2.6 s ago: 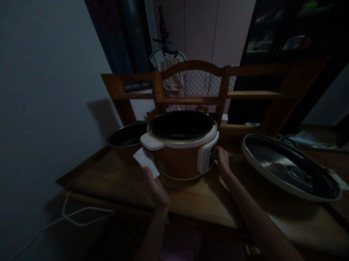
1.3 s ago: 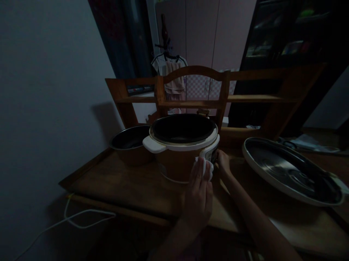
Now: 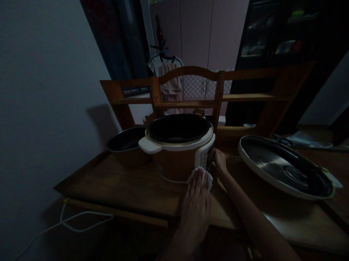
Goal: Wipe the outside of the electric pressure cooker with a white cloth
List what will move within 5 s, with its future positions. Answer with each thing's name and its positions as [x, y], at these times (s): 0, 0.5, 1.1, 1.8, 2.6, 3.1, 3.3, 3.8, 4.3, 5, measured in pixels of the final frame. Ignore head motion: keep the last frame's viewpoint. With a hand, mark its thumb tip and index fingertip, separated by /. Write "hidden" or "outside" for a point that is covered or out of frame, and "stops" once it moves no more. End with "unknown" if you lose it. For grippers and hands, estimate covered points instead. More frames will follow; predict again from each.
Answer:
white cloth: [201, 178] [184, 167] [200, 172] [203, 180] [203, 185] [193, 172] [202, 167] [202, 179] [202, 166] [203, 179]
left hand: [206, 195]/[207, 175] [195, 191]/[190, 169] [202, 187]/[205, 168] [206, 198]/[205, 176] [211, 209]/[207, 186] [204, 198]/[198, 178] [210, 184]/[202, 164] [206, 198]/[199, 178] [208, 181]/[204, 161] [208, 198]/[203, 180]

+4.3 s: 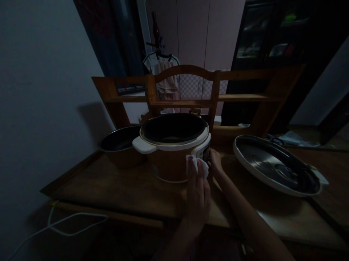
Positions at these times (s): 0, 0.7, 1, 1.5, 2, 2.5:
white cloth: [198, 165] [198, 178] [186, 184] [200, 157] [193, 165] [184, 177]
left hand: [203, 180]/[199, 161] [203, 197]/[198, 179] [183, 204]/[183, 186] [195, 174]/[203, 152] [193, 183]/[199, 160] [185, 196]/[185, 175]

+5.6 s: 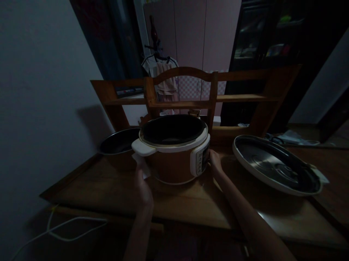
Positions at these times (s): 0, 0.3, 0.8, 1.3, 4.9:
white cloth: [142, 165] [150, 168] [150, 172] [151, 173] [162, 169]
left hand: [139, 167]/[142, 159] [150, 170]/[150, 163] [151, 180]/[148, 167] [152, 179]/[149, 170] [177, 185]/[164, 172]
right hand: [205, 148]/[205, 149] [213, 145]/[209, 146] [189, 165]/[212, 140] [190, 171]/[208, 144] [215, 156]/[223, 143]

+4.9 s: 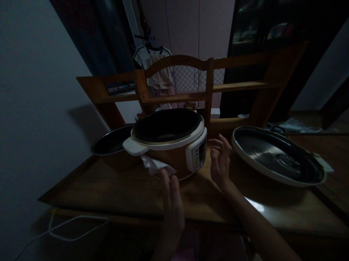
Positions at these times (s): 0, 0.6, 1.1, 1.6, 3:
white cloth: [158, 167] [176, 154] [183, 166] [176, 151] [177, 160]
left hand: [174, 182]/[160, 170] [196, 172]/[182, 155] [198, 188]/[189, 167] [196, 172]/[181, 151] [194, 179]/[183, 160]

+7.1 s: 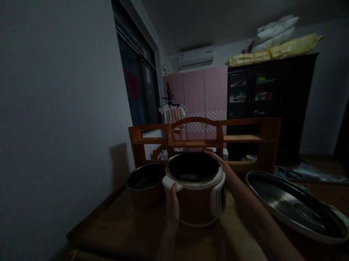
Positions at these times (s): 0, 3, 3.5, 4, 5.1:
right hand: [209, 165]/[209, 152] [199, 222]/[216, 202] unknown

